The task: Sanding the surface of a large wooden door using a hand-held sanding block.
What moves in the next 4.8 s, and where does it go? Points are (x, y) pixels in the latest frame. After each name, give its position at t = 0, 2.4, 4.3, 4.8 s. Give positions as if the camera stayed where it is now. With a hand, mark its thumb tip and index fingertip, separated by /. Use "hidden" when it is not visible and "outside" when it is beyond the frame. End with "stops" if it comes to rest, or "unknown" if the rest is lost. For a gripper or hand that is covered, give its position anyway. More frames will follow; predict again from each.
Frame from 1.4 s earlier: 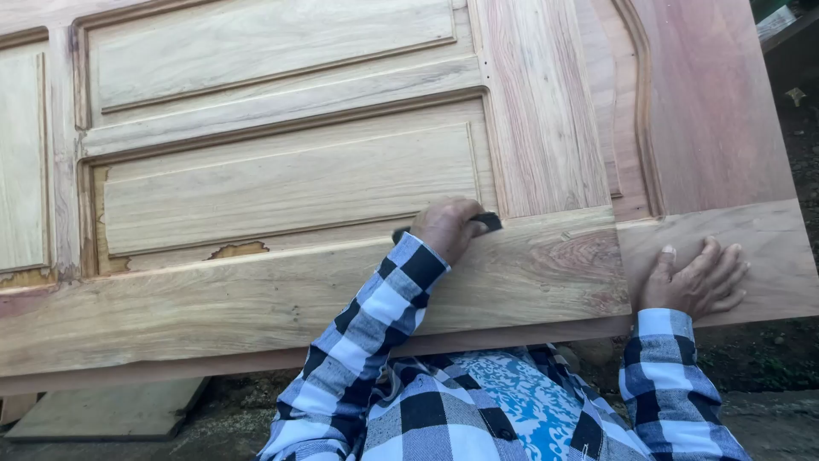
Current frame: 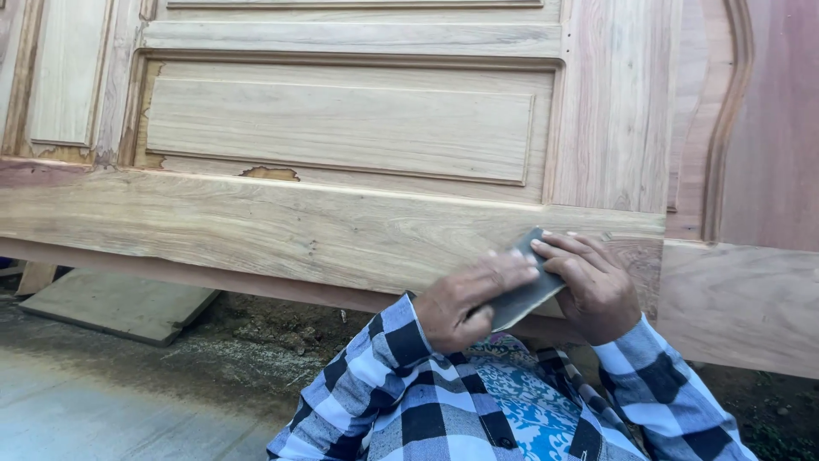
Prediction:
dark gray sanding block: (522, 284) (656, 232) (576, 258) (252, 207)
left hand: (494, 302)/(528, 267) (677, 288)/(658, 227) (600, 313)/(588, 260) (305, 201)/(259, 187)
right hand: (553, 269)/(549, 265) outside unknown

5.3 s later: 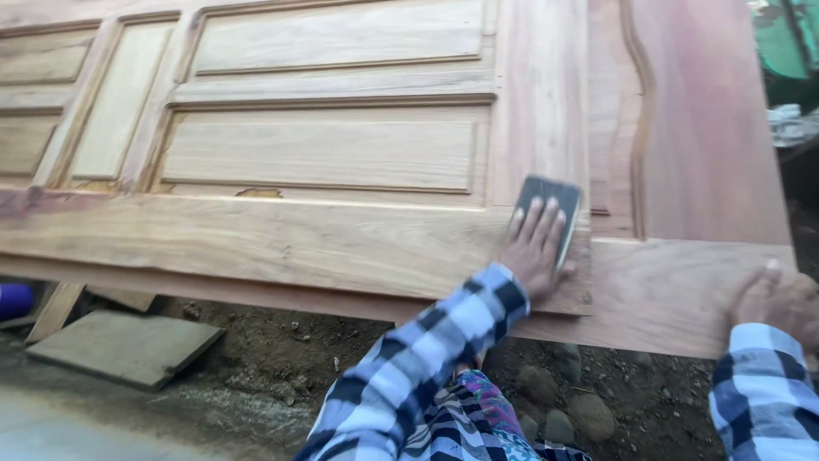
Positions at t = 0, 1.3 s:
dark gray sanding block: (545, 215) (578, 272)
left hand: (576, 262)/(557, 211) (600, 325)/(591, 265)
right hand: (778, 277)/(794, 291) (765, 264)/(792, 286)

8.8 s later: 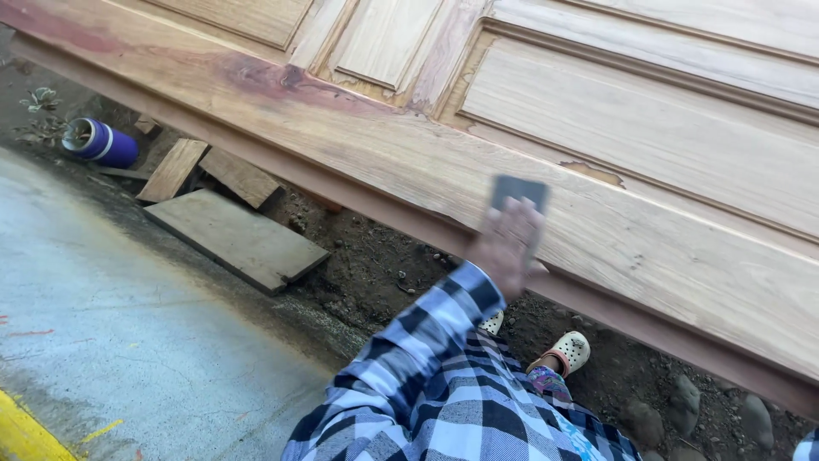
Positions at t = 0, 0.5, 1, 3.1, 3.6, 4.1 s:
dark gray sanding block: (517, 209) (436, 170) (499, 167) (450, 129) (403, 144) (714, 311)
left hand: (553, 264)/(543, 210) (477, 207)/(459, 163) (517, 217)/(511, 173) (494, 168)/(470, 126) (444, 162)/(414, 130) (733, 360)/(723, 286)

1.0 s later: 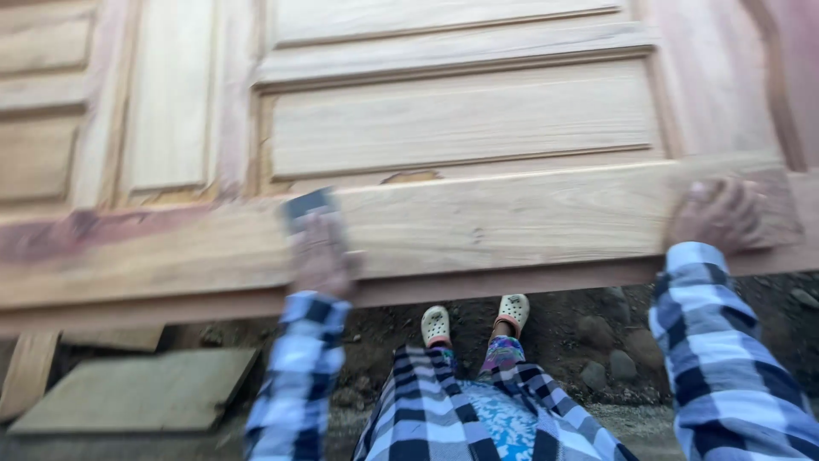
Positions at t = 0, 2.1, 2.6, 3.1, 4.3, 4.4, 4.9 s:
dark gray sanding block: (314, 219) (256, 205) (218, 243) (530, 246) (620, 228) (616, 213) (426, 233)
left hand: (356, 252)/(327, 217) (318, 216)/(274, 192) (270, 236)/(223, 223) (561, 276)/(526, 222) (255, 251)/(218, 236) (261, 236)/(223, 219) (269, 232)/(233, 215)

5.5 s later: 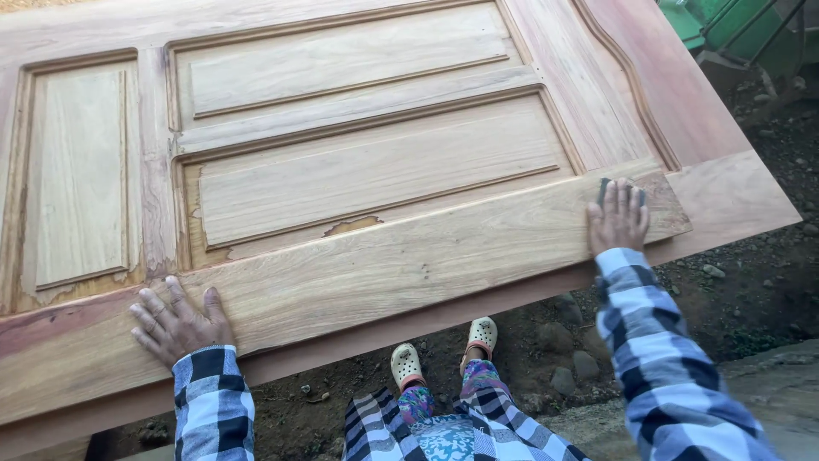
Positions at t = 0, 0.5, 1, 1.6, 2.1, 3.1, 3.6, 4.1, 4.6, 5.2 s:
dark gray sanding block: (619, 200) (465, 231) (617, 184) (627, 175) (512, 207) (646, 200) (474, 211) (413, 220) (561, 208) (329, 265)
left hand: (212, 289)/(167, 276) (207, 292)/(168, 281) (210, 298)/(168, 286) (204, 294)/(164, 284) (202, 294)/(162, 285) (199, 296)/(159, 285) (209, 295)/(164, 283) (215, 299)/(170, 285) (113, 336)/(60, 344) (111, 333)/(48, 346)
right hand: (592, 204)/(615, 180) (455, 270)/(446, 230) (589, 191)/(617, 163) (595, 192)/(612, 163) (484, 246)/(495, 199) (613, 214)/(628, 187) (449, 241)/(464, 202) (397, 255)/(399, 213) (532, 209)/(568, 192) (318, 308)/(314, 258)

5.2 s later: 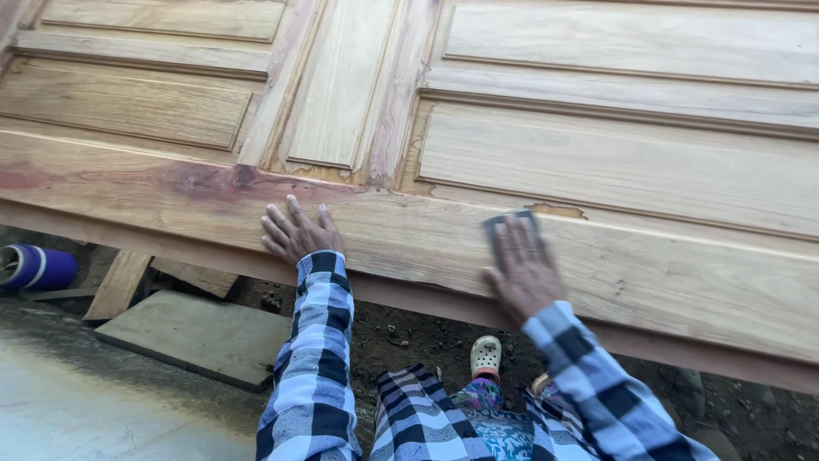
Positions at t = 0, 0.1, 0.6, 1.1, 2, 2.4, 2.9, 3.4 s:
dark gray sanding block: (513, 236) (586, 242) (707, 261) (634, 229) (515, 155) (751, 182) (748, 181) (555, 141)
left hand: (325, 207)/(287, 195) (325, 206)/(288, 195) (326, 206)/(289, 193) (325, 208)/(290, 195) (325, 214)/(293, 198) (328, 212)/(299, 195) (325, 209)/(294, 189) (351, 207)/(327, 175)
right hand: (485, 268)/(503, 223) (550, 272)/(574, 228) (645, 266)/(703, 245) (598, 256)/(622, 218) (497, 183)/(502, 149) (698, 196)/(728, 170) (714, 189)/(752, 176) (511, 157)/(545, 133)

